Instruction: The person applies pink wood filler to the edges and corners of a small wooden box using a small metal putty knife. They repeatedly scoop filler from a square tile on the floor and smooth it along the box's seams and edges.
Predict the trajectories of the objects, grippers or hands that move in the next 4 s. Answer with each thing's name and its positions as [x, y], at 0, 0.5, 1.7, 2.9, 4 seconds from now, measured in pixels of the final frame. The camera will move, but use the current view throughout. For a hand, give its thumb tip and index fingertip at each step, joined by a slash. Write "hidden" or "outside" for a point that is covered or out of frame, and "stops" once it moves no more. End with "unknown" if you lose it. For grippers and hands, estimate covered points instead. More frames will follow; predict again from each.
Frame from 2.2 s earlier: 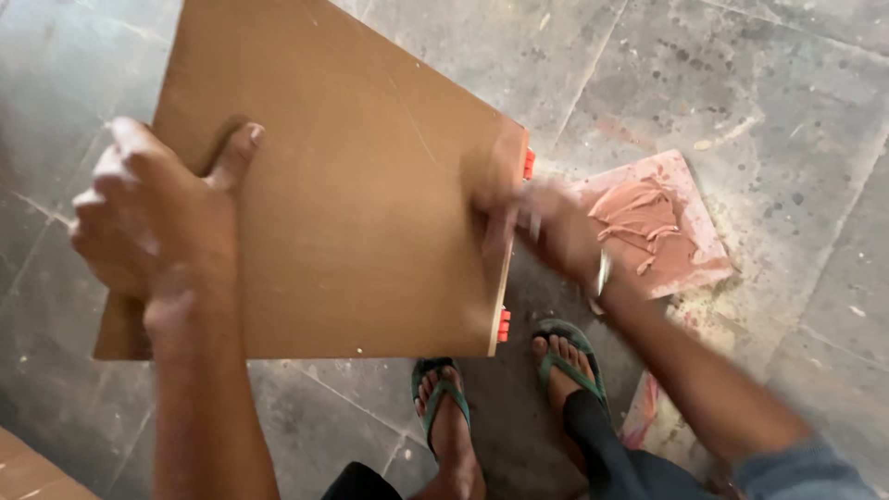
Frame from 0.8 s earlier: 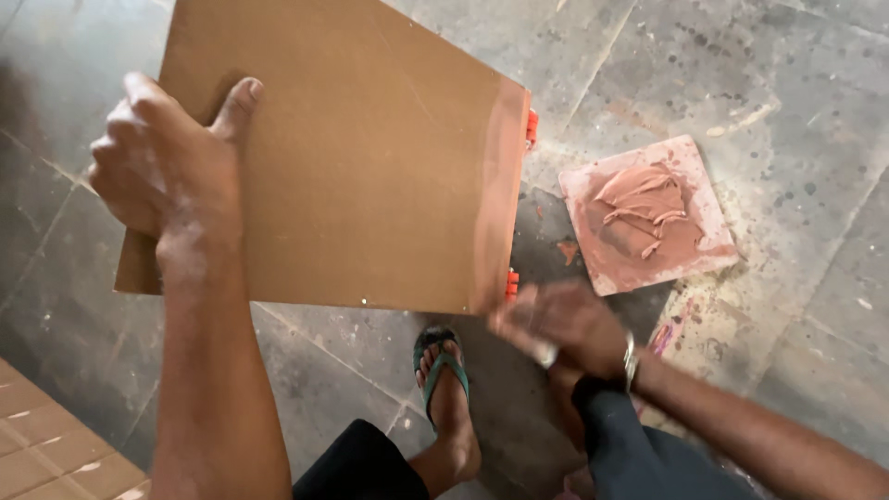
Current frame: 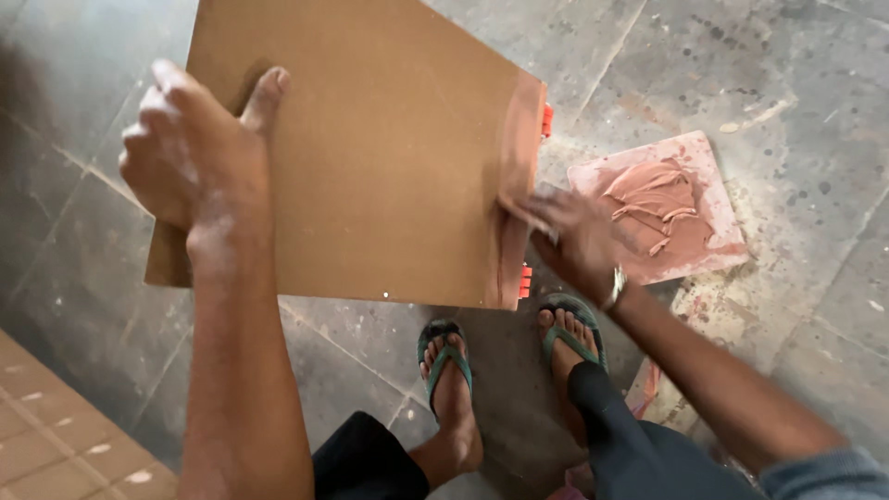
brown wooden box: [354, 146] [342, 161] [345, 158] [341, 145] [343, 148]
small metal putty knife: [528, 217] [527, 230] [533, 275] [540, 179] [529, 132]
right hand: [537, 241]/[515, 208] [546, 251]/[519, 220] [544, 294]/[526, 270] [554, 197]/[540, 181] [541, 158]/[521, 132]

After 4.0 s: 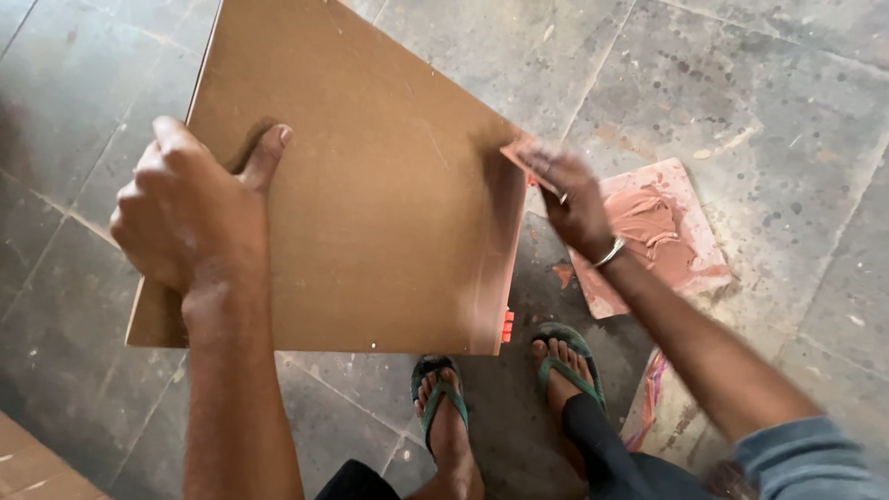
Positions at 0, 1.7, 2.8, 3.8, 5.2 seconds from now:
brown wooden box: [344, 189] [336, 195] [324, 207] [350, 205] [382, 249]
small metal putty knife: [528, 162] [666, 268] [591, 254] [617, 142] [489, 36]
left hand: [281, 144]/[192, 168] [304, 140]/[202, 155] [290, 148]/[202, 172] [304, 82]/[243, 124] [294, 109]/[254, 144]
right hand: [541, 187]/[520, 163] [666, 288]/[662, 275] [589, 235]/[605, 237] [634, 158]/[625, 136] [543, 68]/[501, 16]

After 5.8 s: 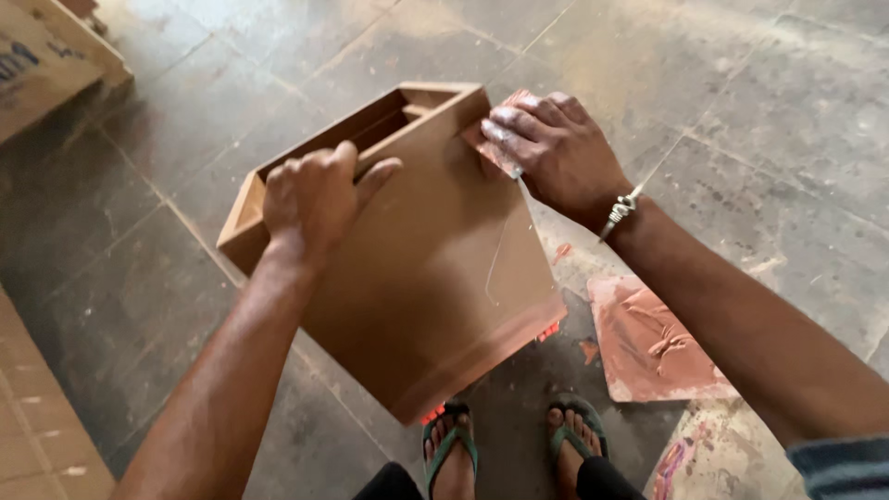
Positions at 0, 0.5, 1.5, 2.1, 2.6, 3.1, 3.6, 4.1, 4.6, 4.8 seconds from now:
brown wooden box: [406, 250] [399, 243] [394, 237] [395, 235] [391, 235] [391, 234] [390, 231] [396, 236] [394, 246] [400, 248]
small metal putty knife: [500, 143] [488, 157] [514, 220] [496, 148] [538, 252] [535, 185] [561, 297] [562, 255] [537, 272] [575, 329]
left hand: [400, 165]/[343, 182] [391, 150]/[336, 171] [380, 136]/[334, 158] [377, 129]/[335, 152] [376, 130]/[331, 149] [381, 131]/[333, 149] [374, 127]/[329, 147] [370, 131]/[327, 152] [383, 139]/[334, 158] [381, 142]/[334, 161]
right hand: [516, 153]/[493, 124] [523, 182]/[497, 154] [530, 234]/[508, 215] [518, 167]/[508, 139] [546, 267]/[527, 247] [555, 213]/[530, 180] [569, 310]/[541, 289] [576, 262]/[557, 223] [548, 297]/[528, 277] [591, 345]/[574, 316]

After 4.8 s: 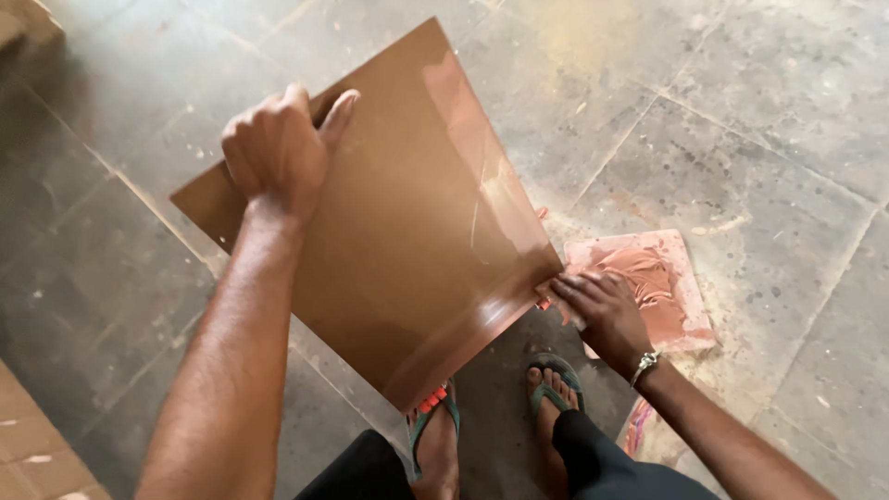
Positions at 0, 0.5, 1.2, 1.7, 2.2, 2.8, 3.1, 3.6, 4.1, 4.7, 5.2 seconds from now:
brown wooden box: [378, 215] [400, 242] [404, 247] [414, 239] [403, 243] [393, 243] [398, 244] [406, 239] stops
small metal putty knife: [556, 292] [587, 249] [567, 227] [513, 304] [559, 290] [528, 326] [527, 290] [489, 363] [457, 361] [508, 341] [490, 373]
left hand: [352, 101]/[302, 122] [369, 142]/[314, 168] [328, 163]/[277, 187] [334, 162]/[290, 180] [343, 184]/[303, 189] [363, 174]/[340, 181] [393, 185]/[370, 182] [354, 173]/[348, 169] [355, 180]/[351, 172] [367, 183]/[364, 175] [370, 183]/[369, 178]
right hand: [571, 306]/[554, 279] [600, 248]/[594, 237] [586, 237]/[577, 219] [518, 322]/[516, 308] [558, 306]/[549, 287] [540, 332]/[514, 305] [546, 304]/[528, 282] [493, 391]/[487, 359] [477, 375]/[470, 343] [506, 347]/[508, 335] [504, 400]/[505, 373]

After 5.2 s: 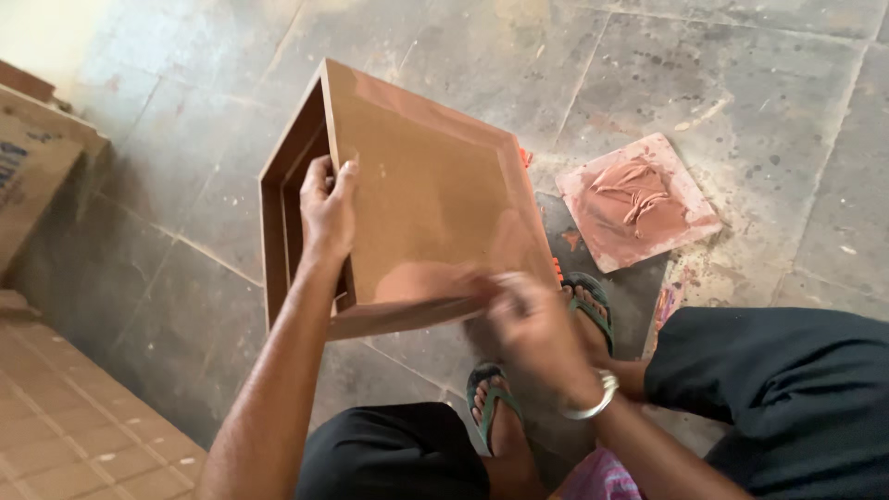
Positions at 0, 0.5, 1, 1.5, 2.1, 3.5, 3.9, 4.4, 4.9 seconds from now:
small metal putty knife: [489, 289] [527, 309] [505, 284] [519, 269] [543, 258] [389, 287] [561, 275] [558, 280] [457, 289]
left hand: [351, 165]/[351, 162] [347, 172]/[347, 166] [346, 172]/[346, 167] [316, 178]/[317, 170] [318, 179]/[320, 172] [358, 159]/[356, 150] [352, 164]/[352, 155] [344, 174]/[344, 162] [350, 168]/[349, 157]
right hand: [504, 306]/[502, 286] [543, 324]/[532, 298] [510, 293]/[495, 284] [514, 279]/[505, 251] [534, 261]/[541, 268] [422, 308]/[405, 289] [570, 274]/[565, 263] [554, 293]/[556, 283] [472, 298]/[465, 279]

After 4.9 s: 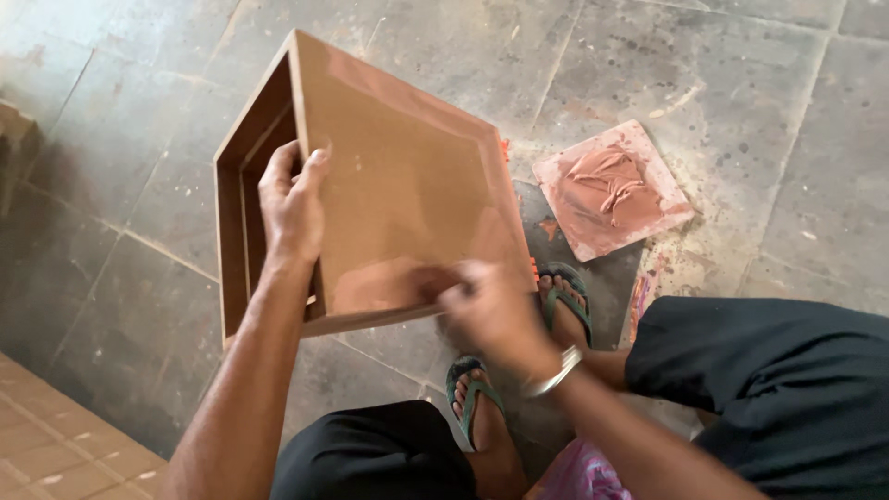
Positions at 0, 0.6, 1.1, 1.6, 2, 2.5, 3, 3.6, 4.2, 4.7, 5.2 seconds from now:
brown wooden box: [368, 192] [366, 198] [362, 191] [362, 188] [356, 206] [303, 220] [298, 164] [291, 147] [290, 178] [258, 196] [254, 190]
small metal putty knife: [439, 283] [504, 214] [519, 219] [457, 312] [725, 150] [658, 201] [616, 216] [584, 205] [582, 196] [583, 218] [595, 191]
left hand: [319, 154]/[317, 142] [286, 171]/[285, 155] [301, 162]/[300, 146] [351, 154]/[341, 127] [387, 196]/[376, 151] [304, 311]/[310, 278] [278, 258]/[267, 231] [361, 182]/[325, 131] [284, 234]/[272, 185] [188, 206]/[195, 229] [177, 179]/[112, 189]
right hand: [455, 292]/[447, 272] [512, 233]/[499, 209] [525, 220]/[527, 217] [486, 306]/[488, 307] [730, 155]/[726, 161] [656, 218]/[648, 199] [614, 220]/[616, 218] [590, 205]/[584, 202] [588, 192]/[584, 184] [592, 224]/[587, 214] [593, 201]/[595, 196]

